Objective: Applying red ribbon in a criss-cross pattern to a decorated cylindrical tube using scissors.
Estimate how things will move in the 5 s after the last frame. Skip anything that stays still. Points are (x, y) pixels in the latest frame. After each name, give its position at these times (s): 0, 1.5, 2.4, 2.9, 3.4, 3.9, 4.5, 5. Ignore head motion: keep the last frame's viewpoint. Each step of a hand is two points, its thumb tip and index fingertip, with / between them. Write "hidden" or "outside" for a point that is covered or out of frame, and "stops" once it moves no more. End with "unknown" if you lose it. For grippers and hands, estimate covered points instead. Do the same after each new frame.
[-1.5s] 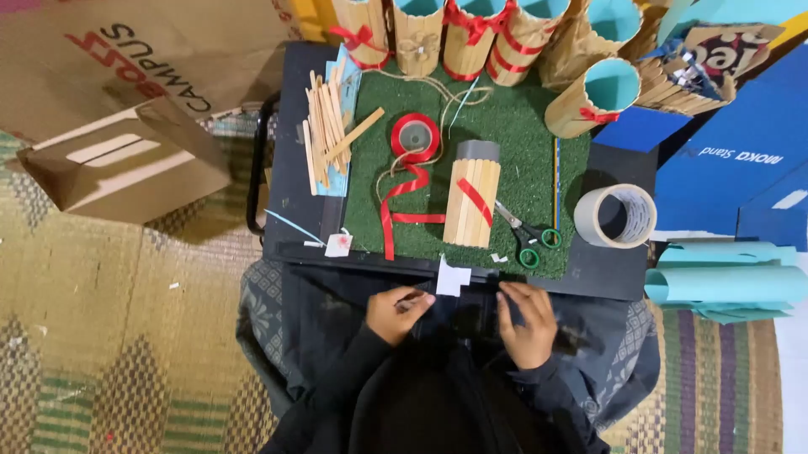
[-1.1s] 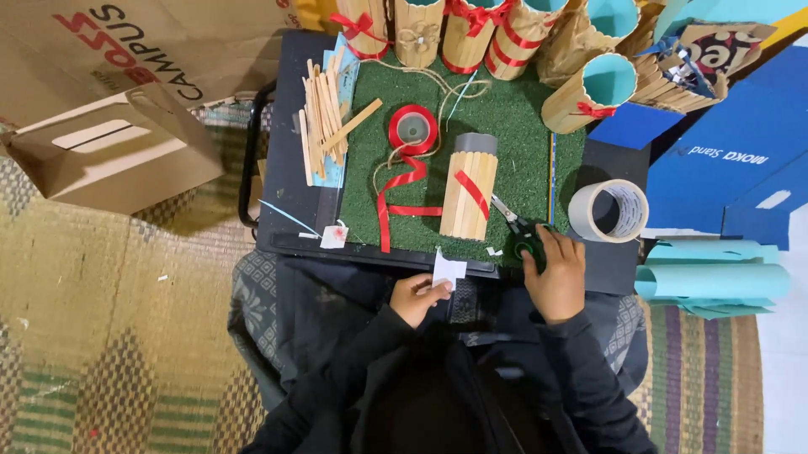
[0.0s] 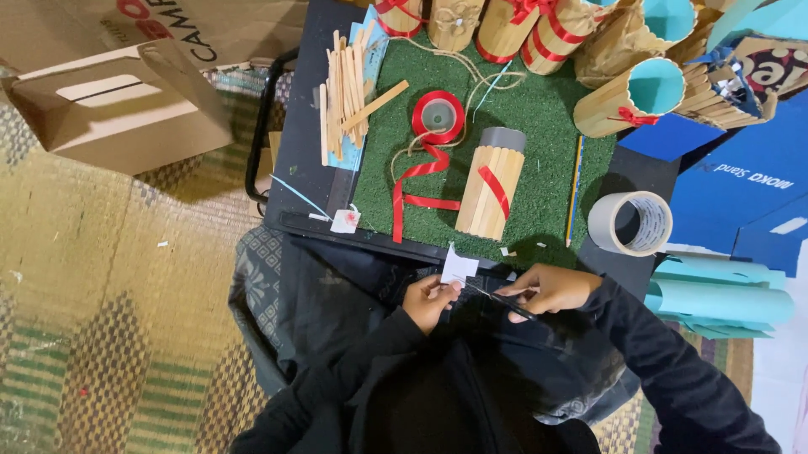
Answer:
green-handled scissors: (508, 303) (496, 293) (499, 297) (497, 296) (495, 297) (484, 296) (480, 296) (480, 306)
left hand: (461, 287)/(455, 286) (455, 292)/(452, 299) (438, 293)/(449, 293) (450, 291)/(446, 288) (452, 292)/(448, 289) (452, 293)/(447, 291) (451, 293)/(448, 293) (444, 292)/(442, 291)
right hand: (514, 322)/(500, 300) (505, 310)/(492, 292) (512, 317)/(502, 302) (508, 316)/(500, 298) (505, 317)/(495, 300) (489, 315)/(482, 297) (485, 314)/(479, 300) (486, 323)/(479, 312)

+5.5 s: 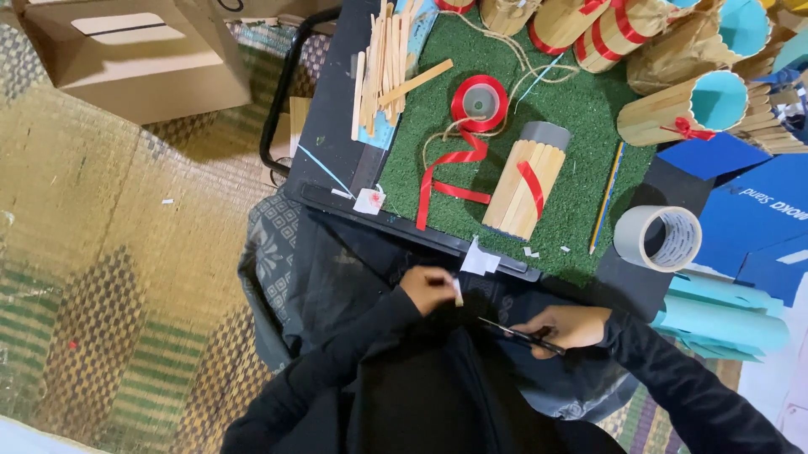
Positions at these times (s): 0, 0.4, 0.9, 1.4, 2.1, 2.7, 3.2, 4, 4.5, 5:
green-handled scissors: (524, 337) (491, 312) (468, 316) (467, 317) (465, 309) (477, 301) (483, 294) (566, 243) (574, 237) (572, 244)
short red ribbon strip: (462, 193) (462, 193) (462, 193) (462, 193) (462, 193) (462, 193) (462, 193) (462, 193) (462, 193) (449, 170)
small white tape piece: (457, 291) (455, 268) (461, 271) (461, 270) (454, 263) (484, 222) (434, 202) (358, 173) (327, 175) (325, 179)
small white tape piece: hidden hidden hidden hidden hidden (468, 272) (442, 248) (405, 212) (397, 213) (400, 223)
left hand: (458, 295)/(453, 287) (454, 280)/(453, 273) (463, 279)/(465, 278) (466, 280)/(465, 279) (452, 271)/(453, 266) (462, 272)/(487, 217) (464, 278)/(474, 270) (403, 219)/(367, 172) (395, 221)/(329, 166) (397, 231)/(330, 175)
right hand: (530, 356)/(513, 337) (490, 345)/(484, 301) (455, 337)/(460, 300) (454, 335)/(461, 297) (455, 327)/(460, 292) (481, 322)/(487, 276) (485, 328)/(499, 280) (573, 272)/(590, 235) (577, 235)/(604, 207) (458, 192)/(461, 159)

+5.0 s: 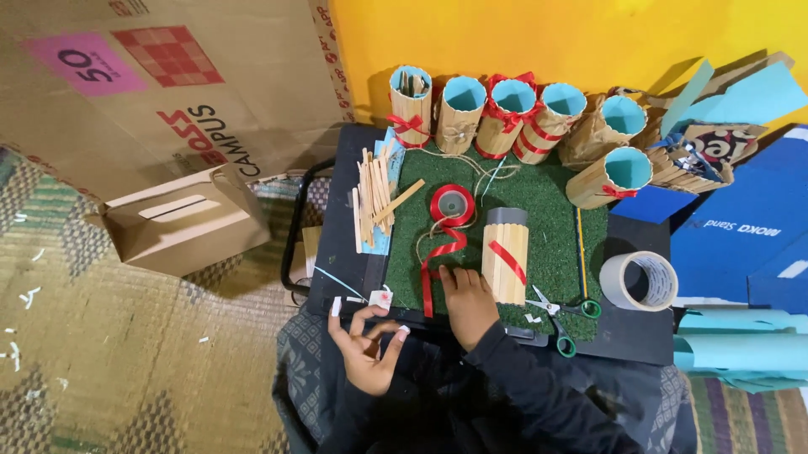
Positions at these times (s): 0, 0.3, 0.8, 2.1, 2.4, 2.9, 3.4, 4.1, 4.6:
short red ribbon strip: (438, 275) (439, 307) (448, 335) (452, 350) (450, 349) (465, 335) (443, 316) (449, 303) (452, 309)
small white tape piece: (336, 306) (344, 298) (381, 288) (405, 284) (407, 282) (401, 281) (417, 313) (424, 307) (447, 338)
small white tape piece: (404, 330) (412, 326) (445, 334) (450, 345) (449, 345) (461, 332) (443, 313) (448, 312) (452, 312)
left hand: (403, 338)/(339, 303) (411, 335)/(349, 295) (444, 339)/(376, 292) (448, 348)/(399, 287) (447, 349)/(405, 284) (452, 345)/(401, 285) (416, 321)/(421, 315) (437, 330)/(428, 310) (445, 347)/(449, 341)
right hand: (449, 292)/(445, 265) (441, 308)/(447, 282) (450, 335)/(456, 308) (460, 343)/(457, 316) (461, 349)/(460, 322) (471, 335)/(474, 314) (448, 318)/(457, 293) (456, 314)/(455, 310) (453, 347)/(453, 336)

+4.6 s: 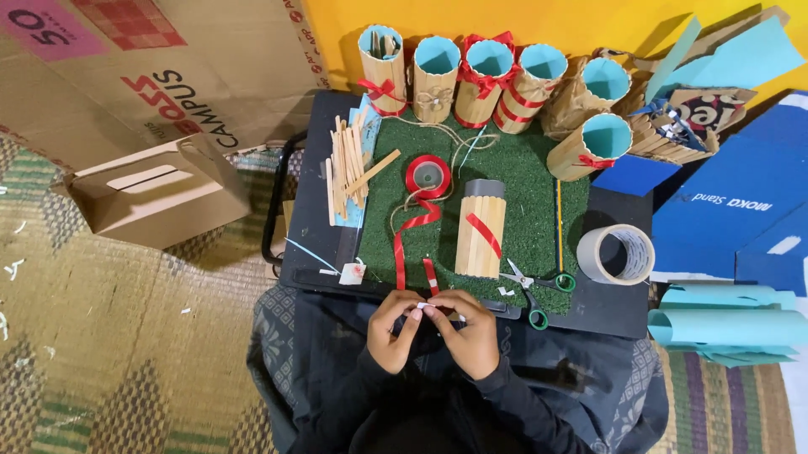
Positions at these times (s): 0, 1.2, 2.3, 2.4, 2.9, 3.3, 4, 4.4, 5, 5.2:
green-handled scissors: (537, 288) (537, 288) (464, 360) (456, 358) (456, 357) (456, 355) (478, 335) (487, 342) (535, 264) (528, 273)
small white tape piece: (423, 305) (457, 326) (438, 302) (439, 306) (439, 313) (439, 314) (429, 255) (406, 262) (380, 270) (380, 268)
small white tape piece: hidden hidden hidden hidden hidden hidden (445, 319) (431, 311) (415, 303) (418, 304)
left hand: (420, 314)/(425, 309) (448, 334)/(450, 328) (432, 308)/(434, 305) (438, 311)/(439, 311) (440, 320)/(440, 318) (439, 321)/(441, 317) (436, 317)/(429, 255) (445, 324)/(449, 298) (411, 309)/(382, 272) (409, 309)/(379, 270)
right hand: (428, 314)/(429, 304) (466, 338)/(464, 326) (460, 390)/(461, 344) (452, 389)/(451, 340) (450, 386)/(449, 343) (452, 385)/(452, 345) (487, 363)/(483, 317) (498, 371)/(492, 324) (535, 285)/(537, 274) (511, 289)/(510, 280)

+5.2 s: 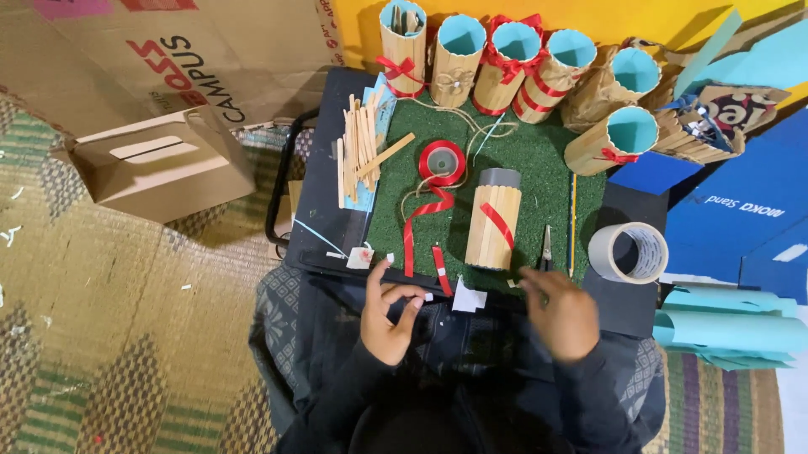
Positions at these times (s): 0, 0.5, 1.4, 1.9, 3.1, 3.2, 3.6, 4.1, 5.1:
green-handled scissors: (545, 261) (545, 261) (545, 261) (545, 261) (545, 261) (545, 261) (545, 261) (545, 261) (498, 351)
short red ribbon strip: (442, 271) (442, 271) (459, 313) (450, 324) (448, 342) (448, 343) (442, 346) (437, 340) (458, 299)
small white tape piece: (390, 257) (415, 266) (422, 279) (410, 267) (422, 269) (422, 269) (426, 272) (423, 269) (428, 252)
small white tape piece: (442, 271) (442, 271) (447, 300) (450, 319) (448, 339) (448, 339) (443, 342) (438, 340) hidden
small white tape piece: (428, 296) (447, 315) (482, 274) hidden (458, 315) (456, 316) (445, 324) (454, 318) hidden
left hand: (418, 301)/(389, 260) (438, 315)/(414, 266) (454, 333)/(419, 280) (444, 310)/(412, 273) (448, 324)/(421, 272) (448, 325)/(421, 271) (441, 327)/(423, 276) (448, 326)/(422, 271) (453, 308)/(429, 258)
right hand: (523, 285)/(522, 276) (456, 326)/(455, 318) (464, 314)/(486, 278) (471, 317)/(476, 298) (462, 326)/(464, 317) (460, 325)/(466, 318) (459, 327)/(485, 309) (484, 320)/(490, 285) (469, 382)/(495, 313)

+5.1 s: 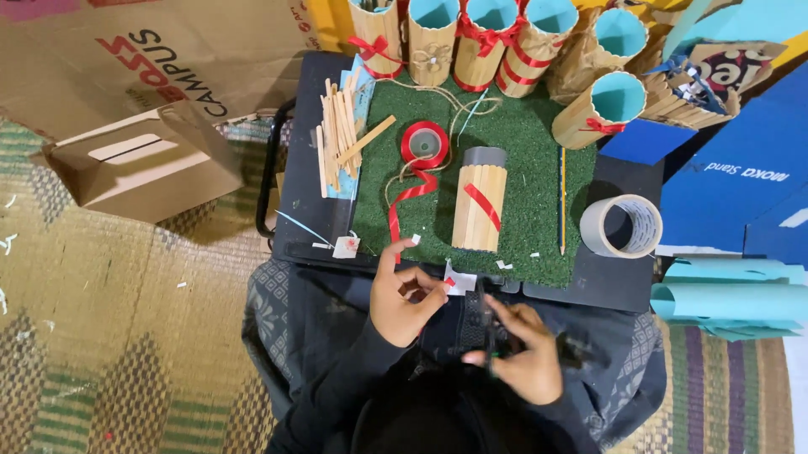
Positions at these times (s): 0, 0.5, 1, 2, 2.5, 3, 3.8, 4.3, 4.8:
green-handled scissors: (490, 334) (481, 322) (477, 323) (538, 311) (515, 339) (483, 350) (480, 362) (478, 368) (477, 375)
short red ribbon strip: (448, 284) (445, 307) (443, 312) (437, 321) (455, 297) (461, 310) (435, 336) (455, 325) (465, 333)
small white tape piece: (415, 238) (424, 245) (424, 246) (429, 252) (431, 253) (442, 260) (449, 268) (454, 268) hidden
left hand: (442, 293)/(417, 244) (452, 301)/(423, 248) (451, 302)/(425, 249) (451, 305)/(430, 256) (450, 306)/(430, 257) (459, 314)/(442, 262) (455, 324)/(448, 274) (458, 341)/(452, 269) (460, 346)/(452, 291)
right hand: (463, 366)/(487, 297) (452, 346)/(478, 295) (456, 348)/(474, 297) (544, 326)/(517, 314) (504, 377)/(498, 364) (467, 381)/(463, 329) (475, 397)/(455, 348) (497, 413)/(452, 365) (495, 420)/(452, 378)

